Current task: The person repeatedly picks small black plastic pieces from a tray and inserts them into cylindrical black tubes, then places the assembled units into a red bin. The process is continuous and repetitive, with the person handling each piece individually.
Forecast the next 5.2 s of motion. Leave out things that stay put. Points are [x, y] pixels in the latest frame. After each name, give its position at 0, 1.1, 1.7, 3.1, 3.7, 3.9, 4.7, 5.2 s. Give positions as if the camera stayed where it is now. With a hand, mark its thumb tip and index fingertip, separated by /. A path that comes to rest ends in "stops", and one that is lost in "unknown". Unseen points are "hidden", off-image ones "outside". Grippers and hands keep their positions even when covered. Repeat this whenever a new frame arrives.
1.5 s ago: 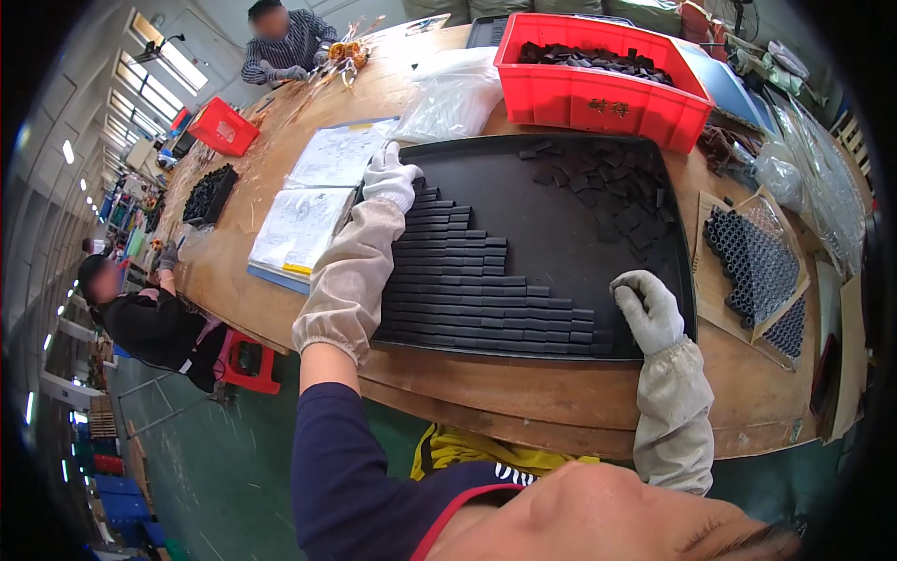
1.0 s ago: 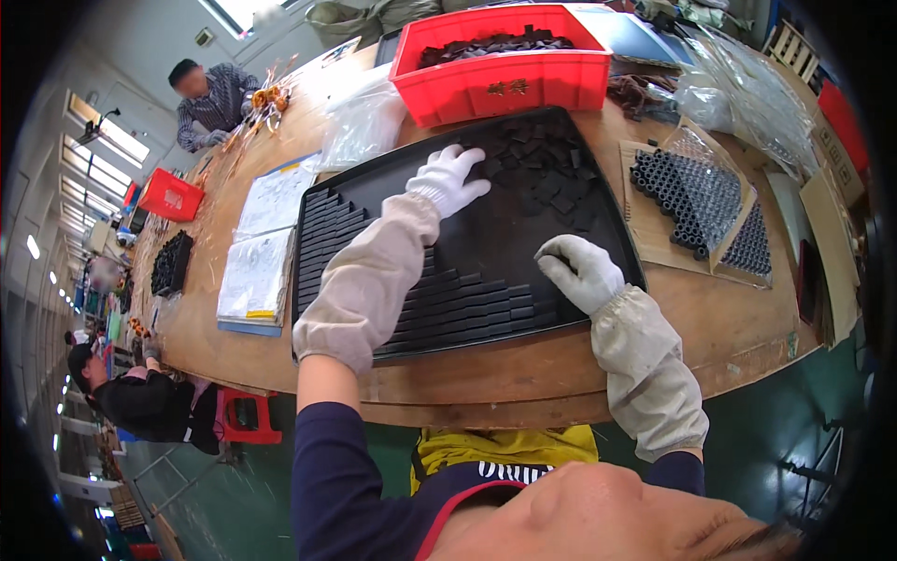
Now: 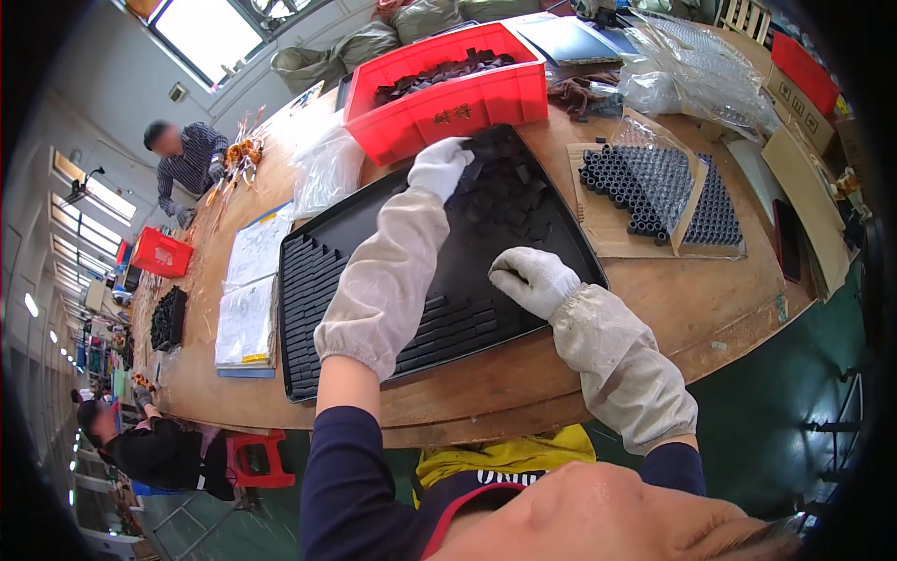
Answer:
left hand: [469, 153]/[471, 144] [479, 236]/[498, 225] [478, 230]/[502, 237] [494, 245]/[504, 238] [484, 237]/[508, 241] [492, 241]/[518, 244] [482, 238]/[516, 241] [481, 237]/[515, 241]
right hand: [496, 279]/[497, 271] [548, 233]/[547, 212] [540, 246]/[532, 232] [527, 260]/[526, 248] [520, 277]/[514, 263] [520, 278]/[516, 261] [517, 277]/[510, 251] [515, 281]/[505, 260]

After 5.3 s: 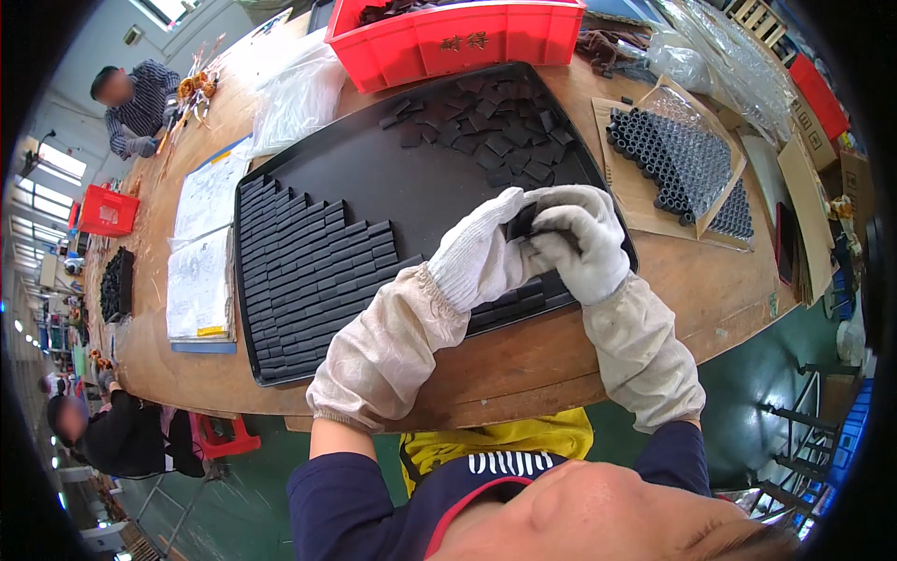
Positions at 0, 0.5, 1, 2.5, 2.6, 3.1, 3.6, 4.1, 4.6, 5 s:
bunch of flat black plastic pieces: [521, 223] [535, 224] [532, 233] [533, 236] [536, 238] [550, 238] [542, 246] [554, 223] [566, 230] [560, 227]
left hand: [511, 190]/[551, 199] [524, 207]/[565, 184] [527, 211]/[570, 193] [520, 201]/[544, 175] [523, 203]/[547, 176] [522, 222]/[528, 161] [502, 210]/[510, 153] [560, 251]/[548, 195] [551, 227]/[553, 196] [557, 241]/[556, 200]
right hand: [543, 239]/[544, 220] [551, 223]/[547, 213] [542, 233]/[543, 210] [536, 253]/[538, 231] [532, 255]/[535, 231] [528, 253]/[524, 221] [530, 261]/[534, 240] [552, 241]/[564, 226] stops

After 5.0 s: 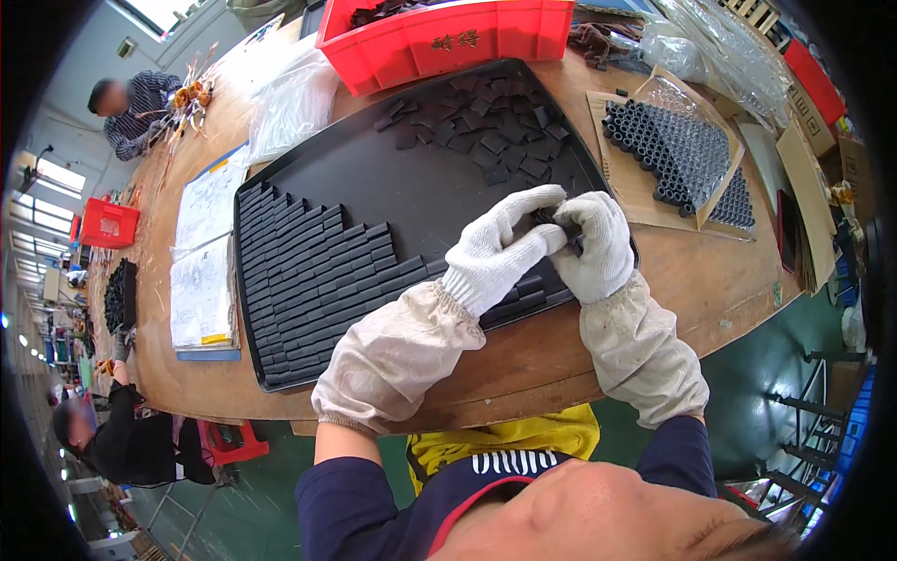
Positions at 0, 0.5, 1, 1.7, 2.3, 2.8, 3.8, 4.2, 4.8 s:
bunch of flat black plastic pieces: [558, 223] [559, 227] [554, 222] [545, 225] [537, 228] [538, 238] hidden hidden hidden
left hand: [555, 237]/[553, 196] [539, 215]/[552, 211] [540, 229]/[553, 220] [542, 220]/[556, 216] [545, 228]/[548, 217] [555, 253]/[538, 194] [535, 206]/[552, 204] [546, 223]/[548, 215] [538, 213]/[545, 207]
right hand: [544, 239]/[559, 220] [548, 241]/[554, 217] [555, 238]/[544, 200] [544, 244]/[536, 184] [538, 244]/[530, 192] [553, 233]/[542, 221] [570, 212]/[564, 199] [572, 206]/[570, 189] [657, 191]/[660, 181]

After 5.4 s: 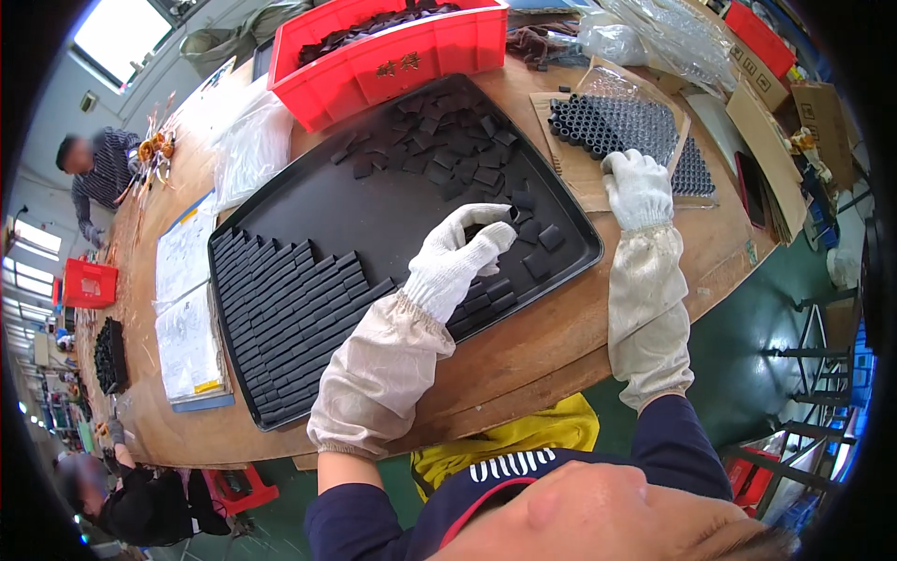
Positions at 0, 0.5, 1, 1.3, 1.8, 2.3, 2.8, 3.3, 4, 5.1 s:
small black plastic sleeve: [512, 215] [506, 224] [499, 222] [496, 221] [347, 226] [252, 222] [239, 227] [225, 231] stops
short dark grey cylindrical tube: [608, 170] [544, 186] [512, 213] [510, 215] hidden hidden hidden hidden hidden hidden
short dark grey cylindrical tube: [565, 88] [565, 88] [565, 88] [565, 88] [565, 88] [565, 88] [565, 88] [565, 88] [563, 74] [470, 157]
left hand: [506, 230]/[505, 214] [511, 238]/[507, 223] [507, 232]/[502, 220] [505, 226]/[503, 218] [362, 227]/[352, 219] [261, 221]/[253, 217] [246, 231]/[244, 225] [316, 211]/[324, 193] [396, 180]/[413, 168] [402, 182]/[414, 161]
right hand: [609, 178]/[610, 169] [549, 195]/[550, 177] [522, 224]/[520, 206] [526, 220]/[515, 212] [507, 221]/[500, 213] [508, 220]/[503, 214] [505, 221]/[498, 217] [505, 209]/[504, 199] [560, 82]/[563, 73] [477, 171]/[460, 149]

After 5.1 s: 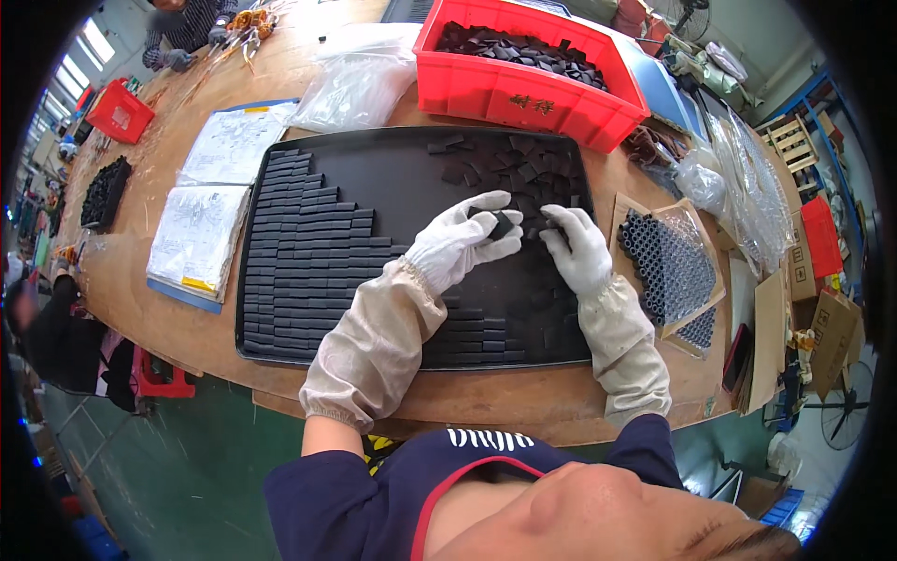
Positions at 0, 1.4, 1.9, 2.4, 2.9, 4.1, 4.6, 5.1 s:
short dark grey cylindrical tube: [548, 222] [530, 242] hidden hidden hidden hidden hidden hidden
small black plastic sleeve: [499, 226] [522, 243] [525, 247] [502, 212] hidden hidden [314, 148] [314, 148]
small black plastic sleeve: hidden hidden hidden hidden hidden hidden [476, 226] [511, 253]
left hand: [489, 215]/[504, 199] [518, 247]/[516, 241] [517, 246]/[514, 247] [495, 217]/[499, 208] [311, 136]/[310, 130] [286, 142]/[285, 131] [445, 185]/[494, 203] [505, 226]/[508, 229]
right hand: [546, 235]/[545, 212] [536, 251]/[536, 235] [529, 258]/[528, 244] [533, 248]/[536, 232] [542, 232]/[539, 218] [532, 230]/[530, 218] [539, 243]/[541, 231] [519, 265]/[512, 249]

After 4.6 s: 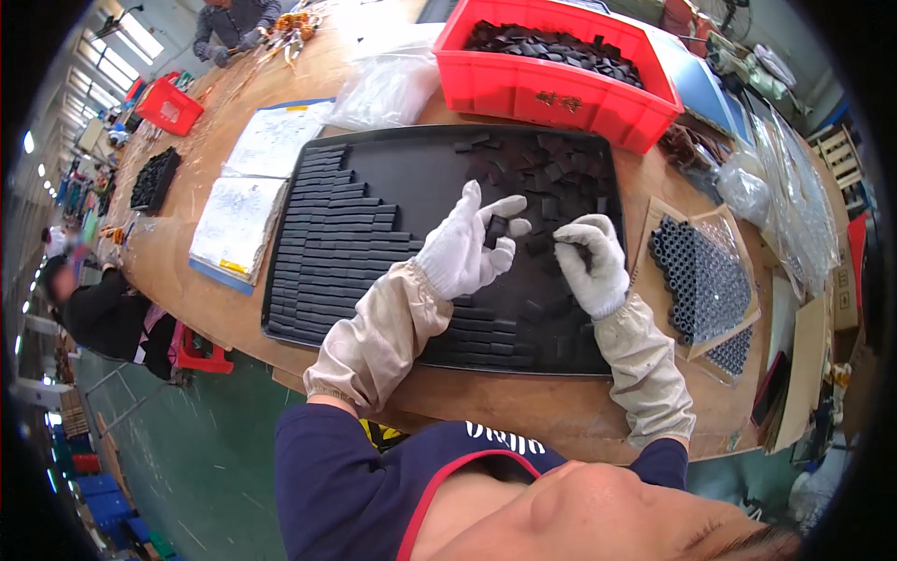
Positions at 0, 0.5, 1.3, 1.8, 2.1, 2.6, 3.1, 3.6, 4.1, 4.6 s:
small black plastic sleeve: [498, 227] [531, 256] hidden hidden [547, 259] [541, 243] [538, 248] [536, 249] [541, 254] [352, 159]
left hand: [466, 185]/[518, 205] [522, 228]/[534, 232] [546, 257]/[547, 243] [551, 263]/[560, 247] [538, 251]/[549, 260] [529, 244]/[539, 246] [539, 259]/[537, 250] [539, 258]/[541, 253] [536, 258]/[537, 253] [350, 160]/[350, 154]
right hand: [561, 248]/[561, 235] [539, 270]/[531, 252] [543, 271]/[536, 259] [545, 270]/[543, 255] [560, 254]/[556, 248] [564, 241]/[564, 230] [564, 256]/[550, 252] [558, 262]/[543, 246] [546, 267]/[547, 248] [551, 252]/[550, 231]

